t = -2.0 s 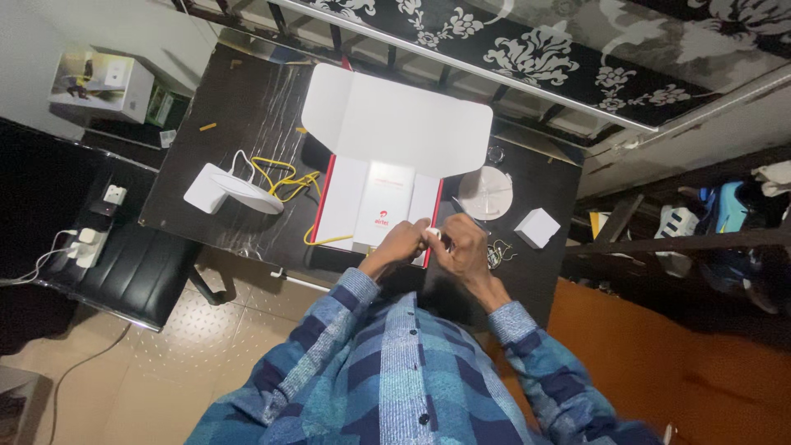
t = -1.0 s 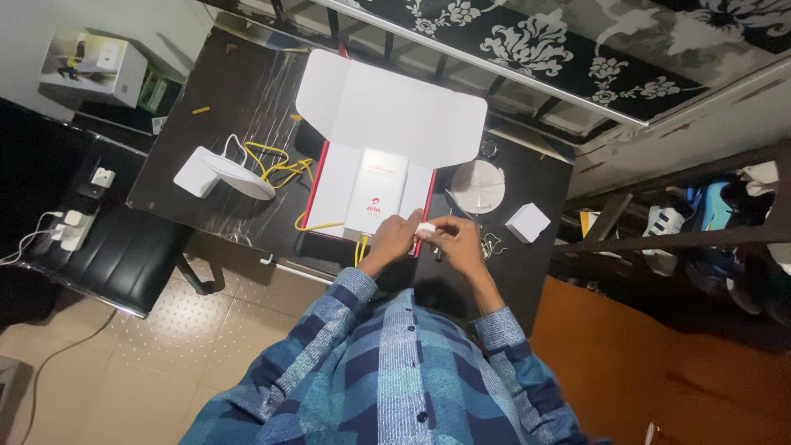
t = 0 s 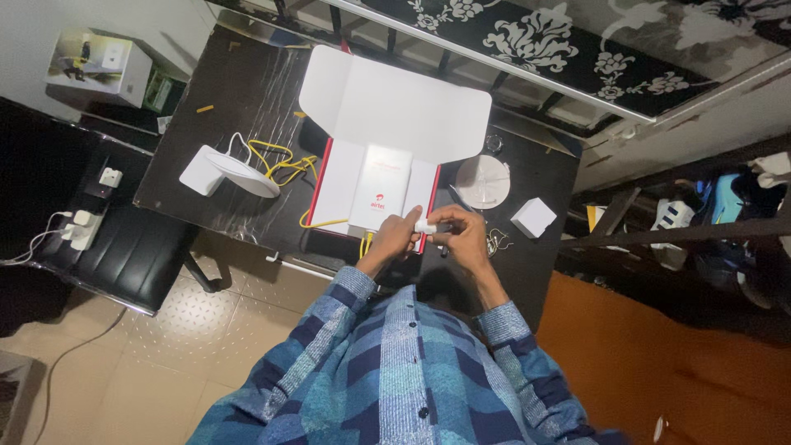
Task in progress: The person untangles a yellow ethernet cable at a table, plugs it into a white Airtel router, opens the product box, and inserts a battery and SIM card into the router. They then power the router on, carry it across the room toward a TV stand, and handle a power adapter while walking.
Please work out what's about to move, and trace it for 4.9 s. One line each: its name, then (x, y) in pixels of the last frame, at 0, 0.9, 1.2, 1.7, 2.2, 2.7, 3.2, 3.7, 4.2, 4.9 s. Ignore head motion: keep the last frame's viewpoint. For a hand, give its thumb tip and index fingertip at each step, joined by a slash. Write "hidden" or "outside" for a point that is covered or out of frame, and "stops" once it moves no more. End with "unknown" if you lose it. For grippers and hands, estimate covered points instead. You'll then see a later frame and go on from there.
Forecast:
white plastic connector body: (420, 226) (415, 208) (403, 203) (413, 217) (419, 228) (416, 231) (421, 191) (425, 183) (420, 184) (417, 190)
small white screw cap: (430, 227) (428, 196) (414, 194) (423, 191) stops
small screwdriver: (441, 250) (441, 250) (441, 250) (441, 250) (441, 250) (454, 222) (478, 199) (466, 198) (455, 201) (437, 205)
left hand: (418, 206)/(413, 242) (410, 209)/(420, 207) (400, 205)/(412, 196) (417, 216)/(423, 215) (423, 229)/(425, 219) (416, 225)/(421, 214) (412, 182)/(423, 178) (414, 177)/(427, 172) (402, 165)/(417, 177) (410, 172)/(421, 181)
right hand: (431, 238)/(430, 223) (429, 201)/(427, 189) (411, 202)/(414, 187) (416, 198)/(423, 187) (456, 229)/(463, 225) (445, 229)/(451, 231) (462, 219)/(461, 211) (448, 211)/(449, 205) (436, 206)/(439, 202) (426, 212)/(431, 212)

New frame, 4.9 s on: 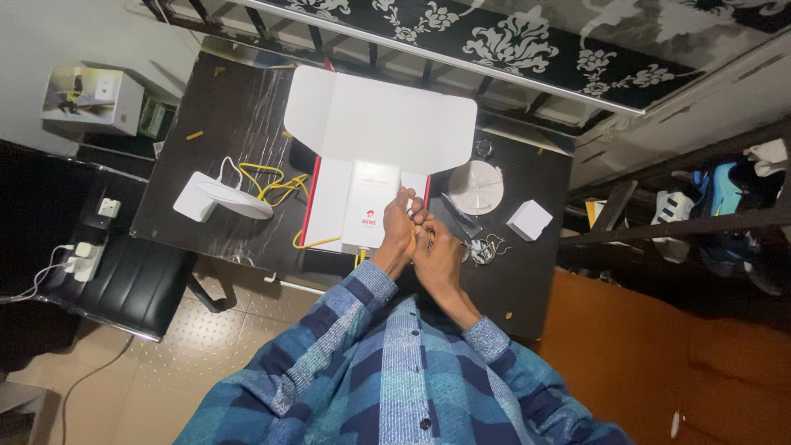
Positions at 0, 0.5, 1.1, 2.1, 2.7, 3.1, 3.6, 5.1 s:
white plastic connector body: (409, 205) (417, 211) (415, 213) (424, 223) (425, 226) (428, 227) (435, 215) (426, 217)
small screwdriver: (421, 229) (424, 231) (421, 236) (451, 240) (460, 235) (466, 231) (478, 222) (446, 237)
left hand: (401, 187)/(413, 196) (413, 198)/(424, 198) (410, 195)/(418, 203) (423, 201)/(427, 212) (421, 203)/(429, 215) (425, 201)/(431, 217) (440, 202)/(441, 199) (423, 199)/(431, 201)
right hand: (418, 228)/(424, 227) (423, 228)/(426, 233) (428, 234)/(429, 237) (439, 241)/(434, 242) (441, 238)/(439, 240) (441, 238)/(440, 248) (447, 234)/(449, 236) (436, 231)/(424, 241)

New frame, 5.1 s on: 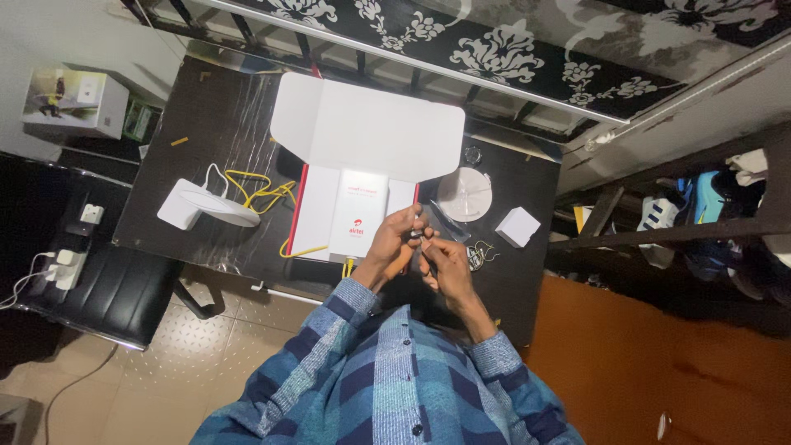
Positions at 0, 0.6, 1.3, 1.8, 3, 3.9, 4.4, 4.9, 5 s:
white plastic connector body: (417, 227) (415, 227) (411, 225) (421, 226) (416, 216) (417, 216) (407, 200) (413, 204) (417, 207)
small screwdriver: (429, 261) (419, 254) (425, 248) (430, 245) (429, 246) (438, 259) (424, 244) (425, 236) (427, 237)
left hand: (413, 210)/(421, 211) (417, 212)/(420, 210) (406, 199)/(418, 208) (417, 202)/(431, 206) (422, 210)/(428, 205) (415, 206)/(421, 194) (396, 183)/(408, 184) (404, 187)/(417, 188) (410, 191)/(423, 192)

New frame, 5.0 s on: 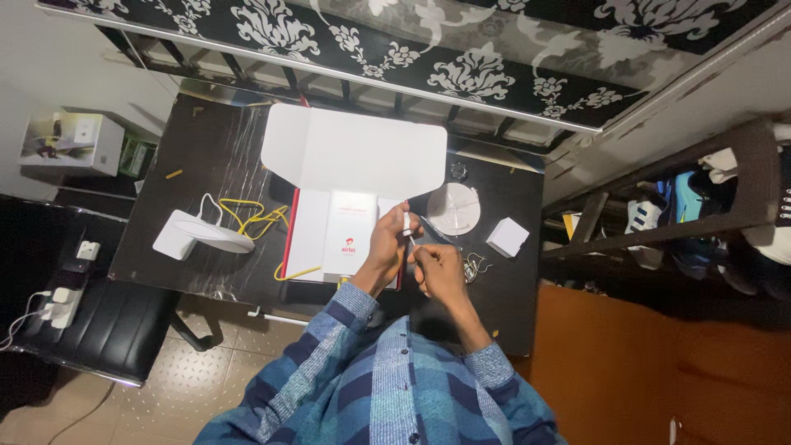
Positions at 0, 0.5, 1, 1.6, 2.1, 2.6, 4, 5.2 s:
white plastic connector body: (407, 224) (413, 225) (406, 231) (400, 259) (400, 281) (433, 268) (409, 208) (387, 212)
small screwdriver: (415, 252) (419, 254) (414, 256) (439, 264) (418, 254) stops
left hand: (399, 208)/(412, 209) (415, 217)/(425, 216) (398, 215)/(411, 215) (403, 248)/(409, 244) (396, 272)/(399, 267) (429, 262)/(431, 255) (387, 264)/(379, 257) (396, 268)/(395, 254)
right hand: (416, 246)/(410, 264) (421, 249)/(414, 264) (415, 251)/(408, 264) (436, 274)/(441, 263) (414, 262)/(426, 260) (432, 275)/(436, 262) (404, 208)/(410, 199) (405, 261)/(401, 256)

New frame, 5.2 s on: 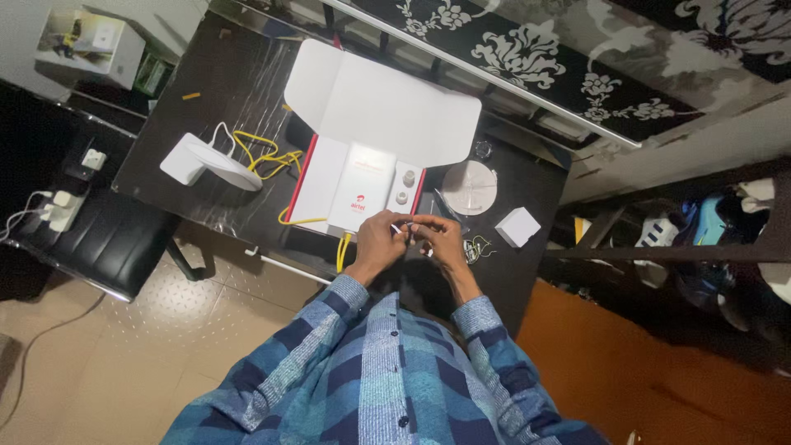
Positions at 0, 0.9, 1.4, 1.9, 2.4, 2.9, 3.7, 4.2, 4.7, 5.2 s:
white oval Airtel router: (225, 167) (225, 167) (225, 167) (224, 157) (222, 133) (217, 107) (224, 121) (198, 145) (191, 153) (197, 182)
left hand: (407, 232)/(409, 218) (319, 261)/(316, 250) (214, 248)/(218, 237) (184, 190)/(179, 177) (210, 149)/(206, 134) (200, 128)/(211, 129) (219, 142)/(224, 125) (198, 153)/(208, 141) (187, 170)/(193, 147) (201, 169)/(215, 178)
right hand: (416, 227)/(413, 222) (363, 236)/(370, 223) (248, 216)/(260, 196) (242, 179)/(252, 146) (230, 145)/(239, 141) (226, 126)/(241, 115) (229, 143)/(248, 119) (222, 171)/(221, 152) (204, 173)/(208, 150) (211, 160)/(220, 157)

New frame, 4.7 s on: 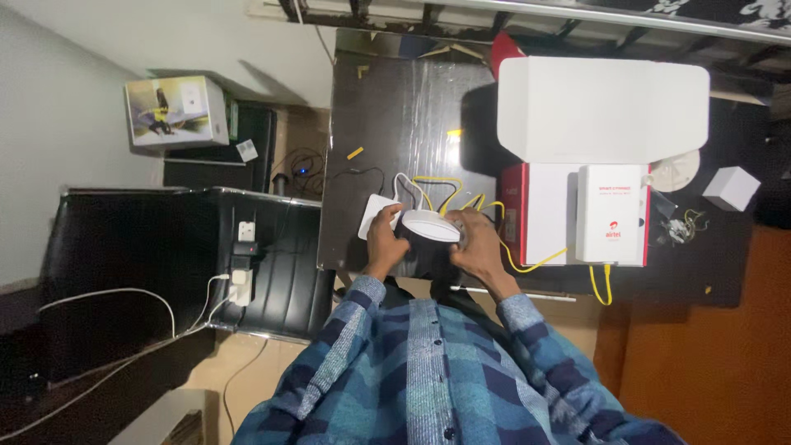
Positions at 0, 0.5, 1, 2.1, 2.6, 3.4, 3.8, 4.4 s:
white oval Airtel router: (431, 226) (432, 249) (429, 255) (428, 255) (426, 256) (431, 252) (435, 251) (438, 257)
left hand: (403, 236)/(398, 210) (423, 233)/(427, 234) (424, 242)/(421, 237) (422, 239)/(408, 228) (421, 239)/(405, 227) (425, 236)/(414, 227) (428, 241)/(415, 229) (432, 250)/(415, 230)
right hand: (455, 243)/(451, 217) (429, 220)/(431, 213) (413, 225)/(422, 220) (413, 223)/(422, 219) (417, 219)/(426, 217) (438, 205)/(431, 192) (465, 223)/(466, 220) (454, 230)/(458, 224)

